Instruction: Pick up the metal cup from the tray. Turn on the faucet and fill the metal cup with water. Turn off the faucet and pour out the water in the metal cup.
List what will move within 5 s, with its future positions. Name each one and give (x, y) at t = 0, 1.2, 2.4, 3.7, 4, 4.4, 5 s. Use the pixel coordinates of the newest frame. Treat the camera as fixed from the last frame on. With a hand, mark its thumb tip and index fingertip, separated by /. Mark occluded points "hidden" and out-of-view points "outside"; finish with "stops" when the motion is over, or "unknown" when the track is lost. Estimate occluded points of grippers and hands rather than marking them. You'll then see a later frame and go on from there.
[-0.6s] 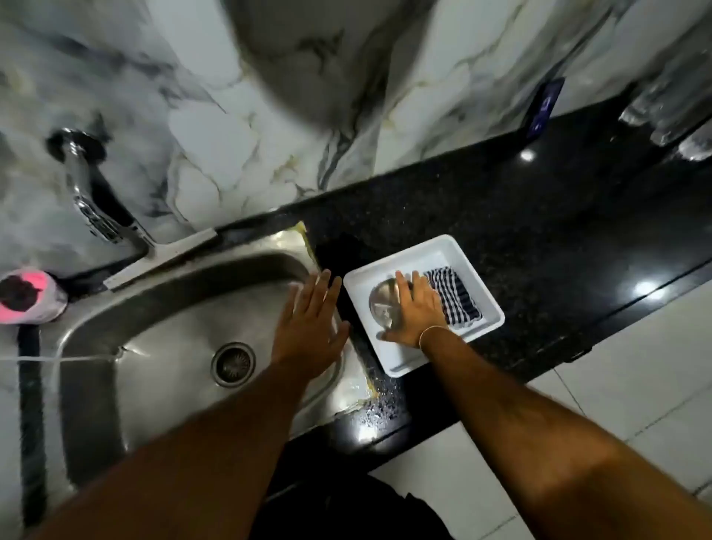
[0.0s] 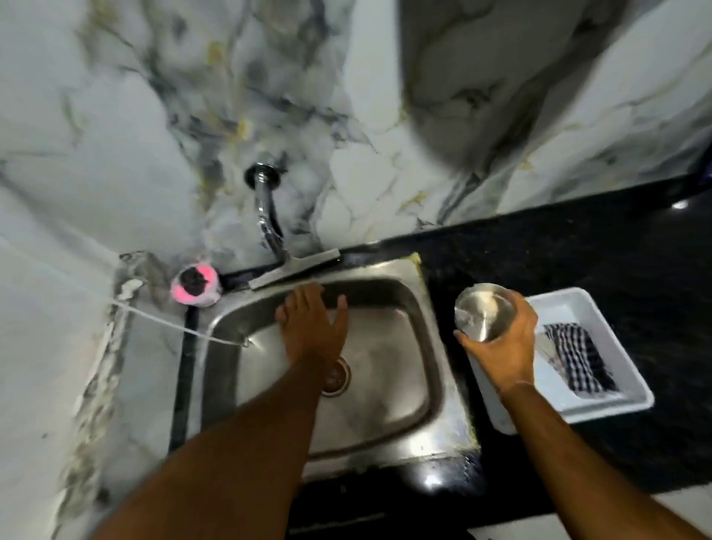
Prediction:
metal cup: (484, 313) (281, 271) (297, 277) (331, 338) (317, 337) (307, 299) (310, 339)
black and white checkered rag: (576, 357) (576, 357) (576, 357) (576, 357) (576, 357) (576, 357) (564, 346)
left hand: (340, 300)/(316, 293) (287, 244)/(285, 252) (288, 239)/(283, 245) (269, 277)/(271, 272) (333, 362)/(304, 297) (332, 328)/(295, 273) (327, 368)/(300, 315)
right hand: (454, 336)/(498, 296) (269, 299)/(299, 259) (289, 310)/(318, 263) (325, 312)/(336, 336) (323, 311)/(317, 344) (358, 294)/(357, 332) (551, 370)/(582, 356)

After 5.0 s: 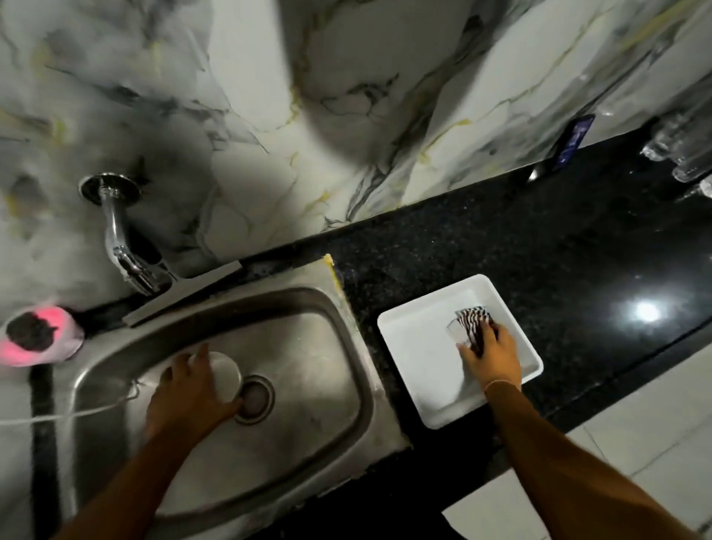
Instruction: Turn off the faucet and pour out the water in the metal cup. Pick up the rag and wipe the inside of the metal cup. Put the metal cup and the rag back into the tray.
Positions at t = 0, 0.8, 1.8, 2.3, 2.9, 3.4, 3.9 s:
metal cup: (216, 379) (200, 376) (185, 369) (177, 369) (224, 421) (306, 399) (426, 362)
black and white checkered rag: (472, 327) (323, 355) (157, 413) (174, 391) (246, 420) (468, 379) (478, 322)
left hand: (242, 407)/(198, 352) (156, 356)/(200, 349) (148, 352)/(198, 345) (146, 348)/(189, 333) (235, 367)/(254, 422) (287, 347)/(324, 369) (437, 323)/(433, 333)
right hand: (463, 352)/(486, 333) (313, 350)/(331, 361) (157, 460)/(165, 431) (167, 429)/(179, 407) (276, 403)/(263, 394) (459, 371)/(459, 375) (454, 352)/(463, 323)

